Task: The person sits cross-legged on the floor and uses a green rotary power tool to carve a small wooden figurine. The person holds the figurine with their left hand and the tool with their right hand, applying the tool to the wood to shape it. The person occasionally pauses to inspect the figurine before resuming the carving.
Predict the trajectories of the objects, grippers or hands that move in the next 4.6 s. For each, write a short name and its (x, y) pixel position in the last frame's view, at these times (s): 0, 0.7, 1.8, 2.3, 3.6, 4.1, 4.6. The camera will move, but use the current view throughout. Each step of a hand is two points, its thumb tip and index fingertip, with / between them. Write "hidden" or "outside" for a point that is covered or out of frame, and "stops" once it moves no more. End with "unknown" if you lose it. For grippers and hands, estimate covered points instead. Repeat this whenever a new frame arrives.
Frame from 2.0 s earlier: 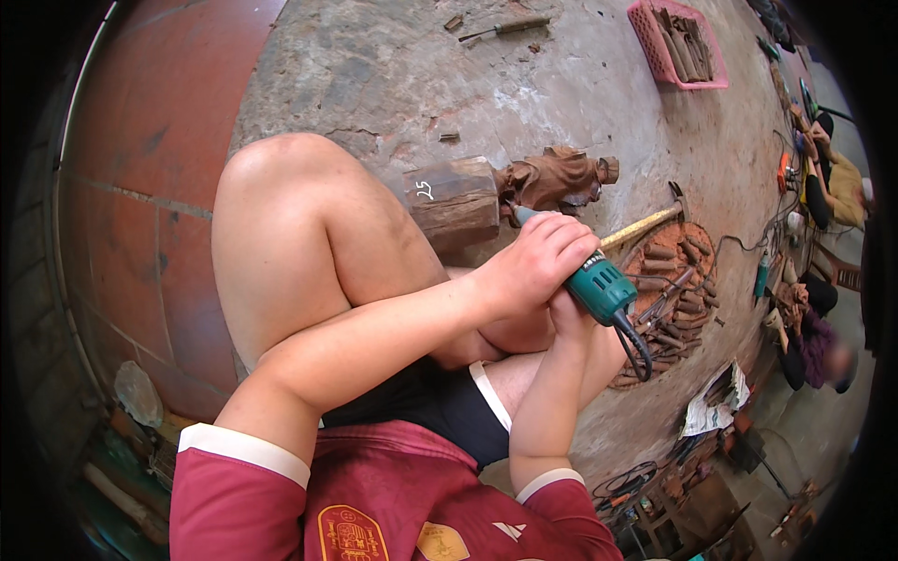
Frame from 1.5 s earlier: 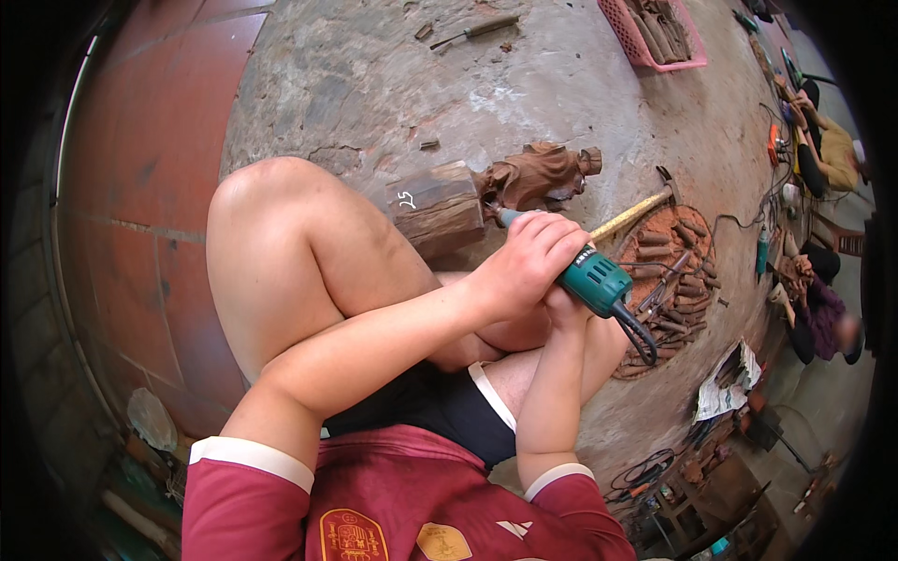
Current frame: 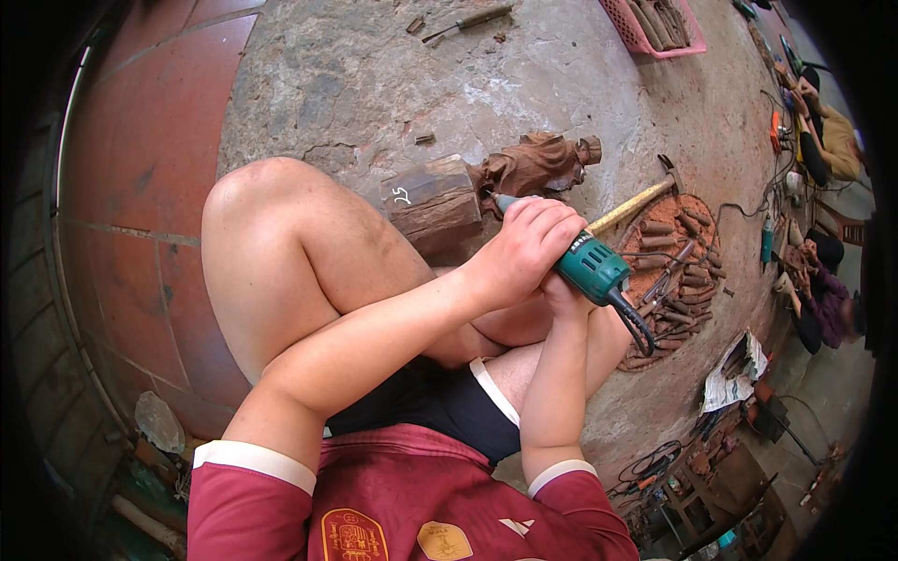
green rotary power tool: (572, 255) (573, 256) (570, 258) (571, 256) (575, 255) (573, 257) (586, 270)
left hand: (562, 257)/(585, 223) (563, 258)/(585, 224) (560, 262)/(582, 228) (562, 261)/(583, 227) (564, 257)/(584, 227) (563, 258)/(585, 225) (582, 277)/(602, 240)
right hand: (524, 263)/(556, 218) (524, 269)/(561, 219) (527, 278)/(559, 219) (526, 275)/(561, 219) (523, 265)/(562, 217) (529, 272)/(560, 219) (554, 260)/(576, 215)

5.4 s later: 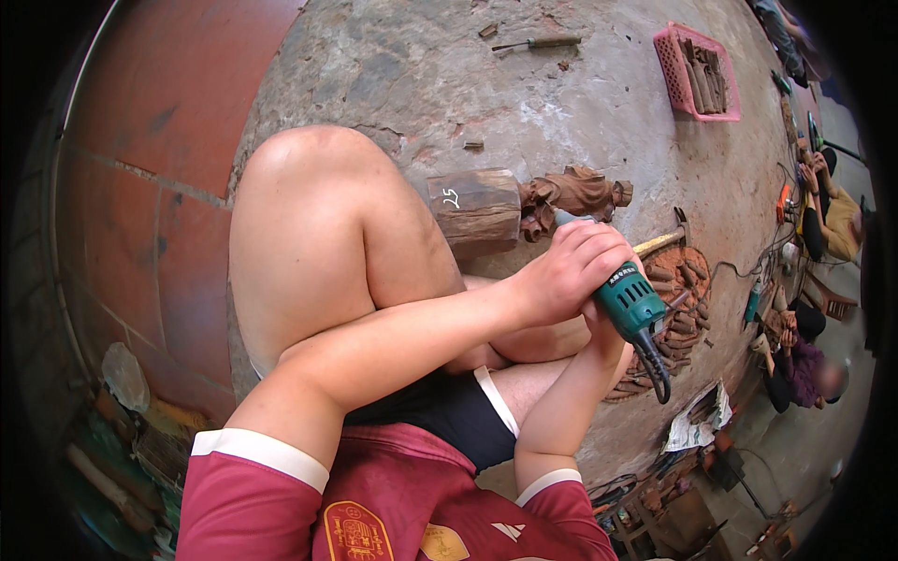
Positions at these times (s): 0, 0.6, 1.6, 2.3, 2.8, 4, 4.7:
left hand: (610, 289)/(633, 252) (610, 286)/(632, 250) (611, 292)/(629, 253) (612, 292)/(630, 262) (617, 287)/(641, 259) (622, 287)/(644, 264) (621, 294)/(649, 273)
right hand: (579, 276)/(607, 236) (580, 280)/(607, 238) (576, 287)/(605, 243) (576, 291)/(604, 249) (581, 294)/(619, 246) (582, 290)/(624, 243) (597, 276)/(619, 243)

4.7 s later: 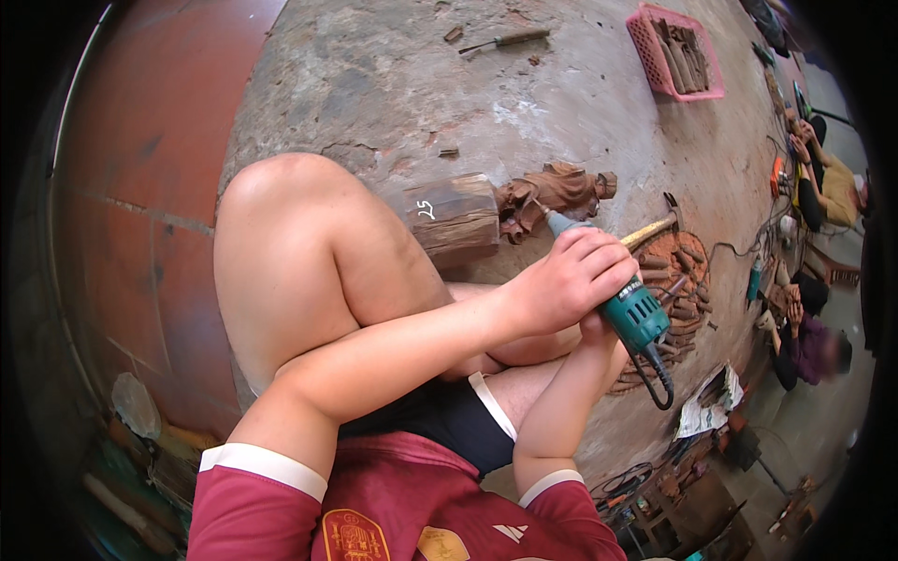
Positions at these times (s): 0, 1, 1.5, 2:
green rotary power tool: (616, 288) (607, 286) (592, 293) (586, 294)
carved wooden figurine with log base: (502, 210) (526, 202) (521, 211) (521, 211)
left hand: (610, 293)/(637, 269) (545, 230)/(571, 189) (543, 285)/(611, 257) (550, 300)/(609, 266)
right hand: (585, 275)/(607, 239) (575, 266)/(610, 246) (535, 273)/(584, 245) (538, 290)/(578, 247)

